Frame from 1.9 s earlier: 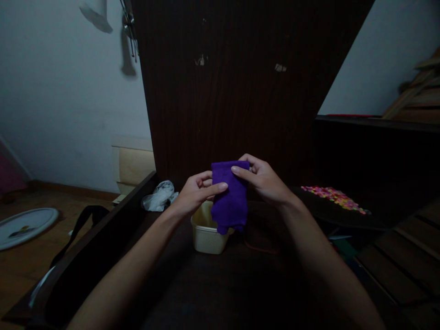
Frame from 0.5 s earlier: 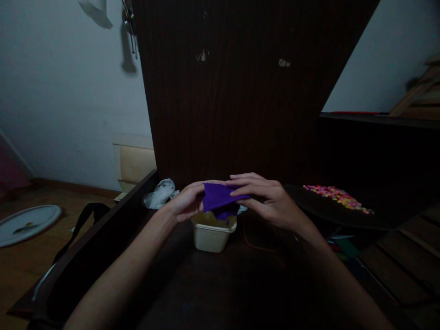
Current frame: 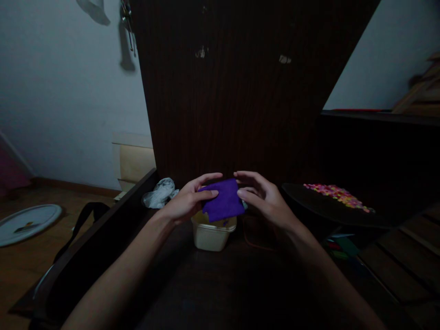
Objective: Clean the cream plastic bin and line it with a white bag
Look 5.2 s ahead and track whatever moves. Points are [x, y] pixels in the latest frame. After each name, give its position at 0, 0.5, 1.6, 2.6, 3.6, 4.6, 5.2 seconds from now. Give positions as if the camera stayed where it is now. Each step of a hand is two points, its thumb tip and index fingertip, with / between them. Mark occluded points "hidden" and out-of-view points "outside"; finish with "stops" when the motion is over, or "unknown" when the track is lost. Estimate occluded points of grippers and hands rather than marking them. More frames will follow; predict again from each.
purple cloth: [223, 200] [228, 195] [226, 189] [234, 195] [235, 214] [206, 243] [210, 236]
cream plastic bin: [213, 232] [213, 232] [213, 232] [213, 223] [212, 225] [214, 228] [216, 229]
left hand: [222, 194]/[223, 176] [222, 192]/[219, 178] [225, 184]/[217, 171] [202, 241]/[197, 193] [206, 243]/[204, 202] [205, 245]/[205, 212] [208, 250]/[204, 214]
right hand: [237, 199]/[233, 177] [237, 183]/[239, 187] [237, 183]/[232, 184] [240, 186]/[239, 182] [232, 216]/[230, 212] [193, 275]/[195, 244] [185, 274]/[191, 242]

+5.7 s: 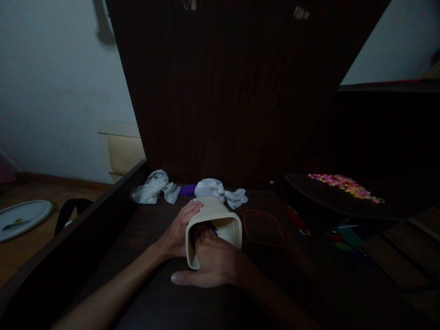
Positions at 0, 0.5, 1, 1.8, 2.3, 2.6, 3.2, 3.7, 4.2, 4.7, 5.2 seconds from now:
purple cloth: [211, 232] hidden hidden [199, 248] [219, 242] [217, 234] hidden hidden [205, 237] [217, 243] [212, 228]
right hand: [171, 284]/[179, 234] [168, 282]/[180, 236] [170, 294]/[174, 232] [185, 325]/[187, 253] [203, 302]/[214, 246] [196, 307]/[213, 237] [204, 283]/[201, 230] [185, 288]/[194, 243] [192, 269]/[186, 244] [200, 287]/[207, 249] [186, 291]/[202, 230]

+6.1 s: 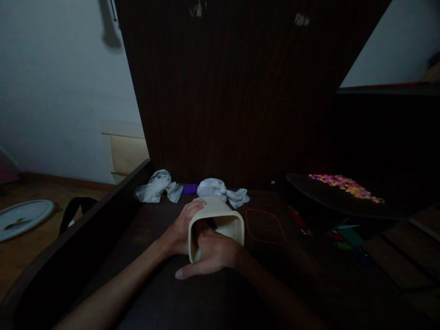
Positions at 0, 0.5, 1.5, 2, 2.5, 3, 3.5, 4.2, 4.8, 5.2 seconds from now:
purple cloth: hidden hidden [202, 248] [221, 242] [216, 230] [210, 227] [212, 235] [217, 248] [213, 233] [211, 222]

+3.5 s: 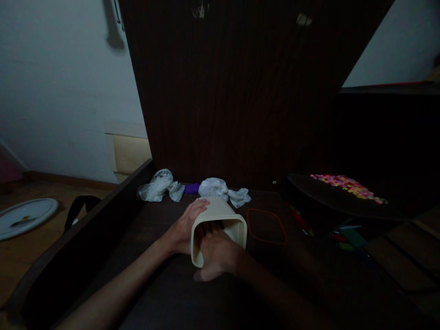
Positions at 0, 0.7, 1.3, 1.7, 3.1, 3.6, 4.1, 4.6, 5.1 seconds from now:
purple cloth: [214, 234] [218, 247] [215, 232] [213, 221] [220, 231] [211, 224] [202, 244] [222, 236] [213, 223]
right hand: [195, 281]/[198, 232] [213, 270]/[200, 252] unknown

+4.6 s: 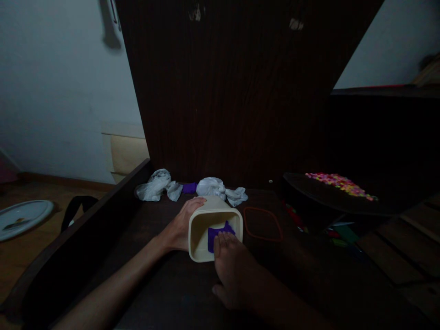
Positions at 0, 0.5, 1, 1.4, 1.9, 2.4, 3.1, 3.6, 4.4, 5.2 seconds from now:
purple cloth: [219, 234] [210, 221] [206, 224] [202, 242] [220, 233] [212, 221] [203, 239] [223, 239] [212, 222] [216, 247]
right hand: [213, 290]/[210, 240] [192, 281]/[201, 227] [183, 286]/[185, 228] [199, 265]/[189, 247] [215, 254]/[212, 238] [201, 279]/[202, 224] [195, 264]/[187, 244] [215, 295]/[214, 244] [184, 279]/[188, 229] [208, 266]/[201, 251]

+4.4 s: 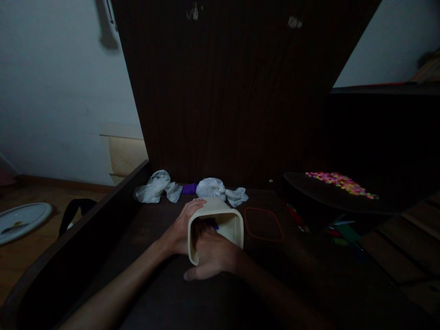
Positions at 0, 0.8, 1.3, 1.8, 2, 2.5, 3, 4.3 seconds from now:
purple cloth: [212, 224] [218, 249] [214, 226] [207, 234] [204, 238] [221, 243] [219, 235] [211, 247]
left hand: [208, 252]/[205, 209] [207, 254]/[205, 209] [208, 254]/[205, 209] [206, 248]/[203, 207] [204, 245]/[202, 206] [205, 252]/[203, 204] [204, 237]/[200, 199] [207, 248]/[200, 200]
right hand: [185, 283]/[189, 231] [209, 268]/[202, 253] [202, 292]/[205, 230] unknown

